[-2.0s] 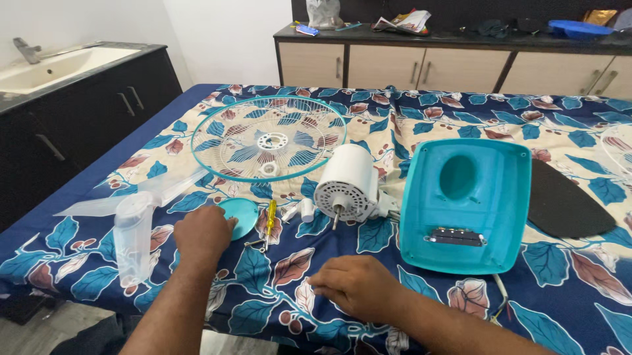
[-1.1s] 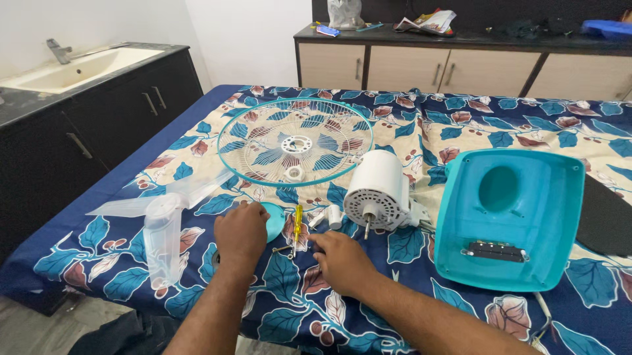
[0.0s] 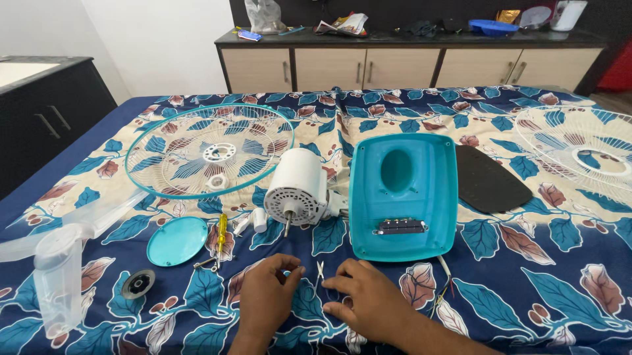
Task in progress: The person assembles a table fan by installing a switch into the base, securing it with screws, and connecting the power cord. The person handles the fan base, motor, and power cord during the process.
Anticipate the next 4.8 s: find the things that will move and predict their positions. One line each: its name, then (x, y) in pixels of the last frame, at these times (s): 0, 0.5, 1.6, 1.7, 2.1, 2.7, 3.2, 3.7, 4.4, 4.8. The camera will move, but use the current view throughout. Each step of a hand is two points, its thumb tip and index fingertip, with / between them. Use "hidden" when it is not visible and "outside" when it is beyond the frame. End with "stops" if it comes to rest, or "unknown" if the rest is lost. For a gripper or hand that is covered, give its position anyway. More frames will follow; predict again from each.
yellow screwdriver: (221, 235) (221, 235) (218, 225) (215, 218) (364, 234) (447, 242) (410, 248) (405, 255) (411, 254) (422, 243)
small metal screw: (300, 267) (266, 258) hidden hidden hidden (381, 235) (376, 238) (374, 244) (380, 241) (394, 233)
left hand: (303, 271)/(296, 264) (264, 263)/(258, 260) (226, 237)/(209, 243) (218, 232)/(205, 238) (350, 260)/(343, 257) (386, 240)/(376, 240) (383, 242)/(369, 240) (383, 248)/(373, 248) (377, 241)/(377, 245) (372, 242)/(363, 227)
right hand: (329, 312)/(328, 285) (321, 308)/(322, 287) (304, 305)/(308, 291) (313, 301)/(317, 290) (370, 257)/(361, 243) (424, 236)/(435, 227) (385, 247)/(393, 242) (380, 254)/(393, 247) (386, 253)/(396, 246) (397, 237)/(410, 231)

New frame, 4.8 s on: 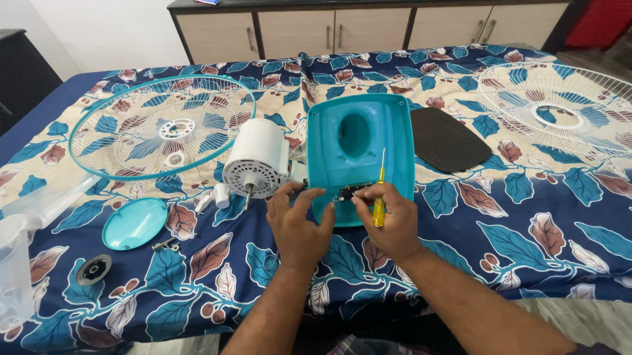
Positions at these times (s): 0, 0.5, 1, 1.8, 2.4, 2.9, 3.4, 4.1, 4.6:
yellow screwdriver: (379, 204) (372, 209) (365, 205) (368, 204) (364, 203) (368, 195) (367, 202) (439, 188) (442, 184)
small metal screw: (353, 196) (346, 203) (339, 199) hidden hidden hidden hidden (341, 198) (344, 199)
left hand: (332, 207)/(322, 193) (339, 213)/(332, 196) (337, 205)/(334, 192) (334, 201)/(338, 192) (331, 203)/(341, 187) (339, 203)/(337, 195) stops
right hand: (355, 200)/(367, 194) (349, 207)/(361, 199) (343, 205)/(354, 196) (346, 203)/(357, 194) (344, 204)/(355, 194) (347, 198)/(359, 188) (347, 201)/(357, 190) (417, 179)/(436, 176) (418, 180)/(438, 172)

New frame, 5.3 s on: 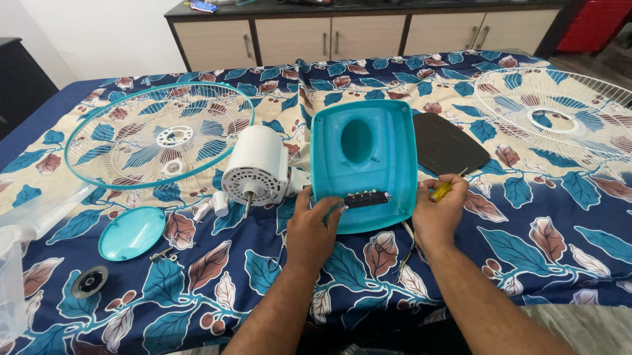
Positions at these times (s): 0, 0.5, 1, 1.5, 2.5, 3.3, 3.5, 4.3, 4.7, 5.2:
yellow screwdriver: (444, 188) (448, 193) (368, 211) (356, 212) (358, 209) (360, 195) (361, 197) (400, 203) stops
right hand: (419, 185)/(439, 177) (423, 183)/(444, 180) (347, 213)/(356, 203) (343, 211)/(349, 203) (351, 206)/(352, 198) (339, 208)/(353, 190) (343, 206)/(354, 191) (382, 210)/(393, 194) (383, 210)/(400, 194) (382, 207)/(401, 193)

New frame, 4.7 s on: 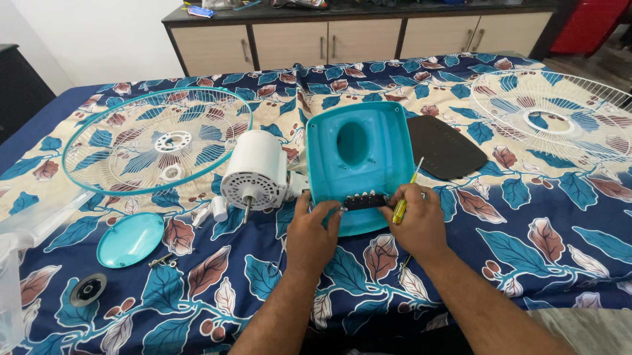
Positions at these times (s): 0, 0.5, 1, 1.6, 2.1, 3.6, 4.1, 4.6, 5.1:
yellow screwdriver: (402, 206) (402, 202) (406, 202) (408, 199) (406, 202) (430, 197) (387, 198) (372, 203) (348, 216)
right hand: (382, 212)/(399, 196) (381, 208)/(400, 195) (387, 206)/(401, 196) (381, 204)/(405, 192) (385, 201)/(402, 191) (409, 191)/(412, 180) (367, 205)/(384, 172) (353, 210)/(373, 188) (359, 220)/(346, 202)

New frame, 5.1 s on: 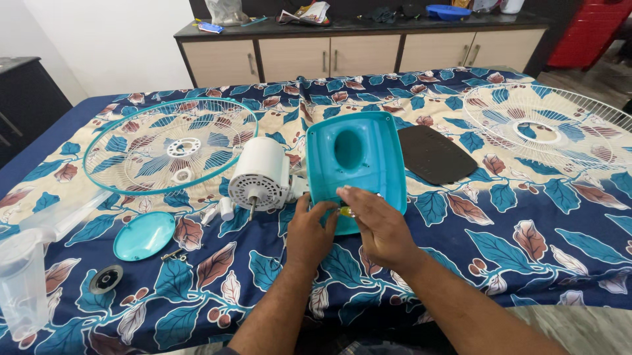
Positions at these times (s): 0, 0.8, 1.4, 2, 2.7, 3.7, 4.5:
yellow screwdriver: (347, 211) (333, 313) (349, 255) (387, 199) (382, 206) (359, 217) (351, 216)
right hand: (357, 215)/(345, 198) (341, 314)/(340, 284) (367, 257)/(356, 248) (371, 208)/(398, 184) (366, 211)/(392, 198) (360, 221)/(365, 207) (357, 232)/(355, 216)

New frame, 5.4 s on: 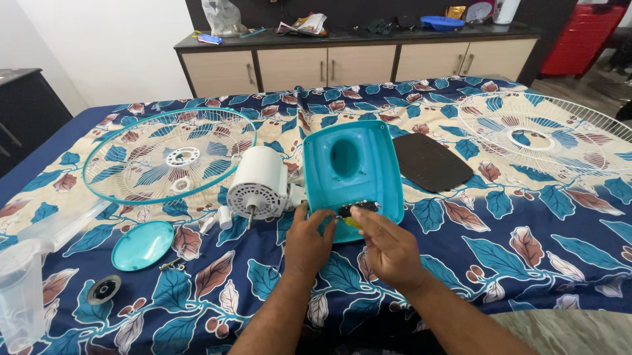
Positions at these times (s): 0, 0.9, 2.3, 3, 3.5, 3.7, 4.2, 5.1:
yellow screwdriver: (353, 222) (356, 225) (353, 228) (355, 227) (354, 226) (357, 230) (354, 228) (363, 230)
right hand: (358, 232)/(355, 217) (354, 227)/(359, 212) (345, 239)/(360, 227) (362, 227)/(370, 225) (358, 227)/(372, 230) (352, 238)/(371, 228) (358, 230)/(371, 240) (358, 233)/(366, 227)

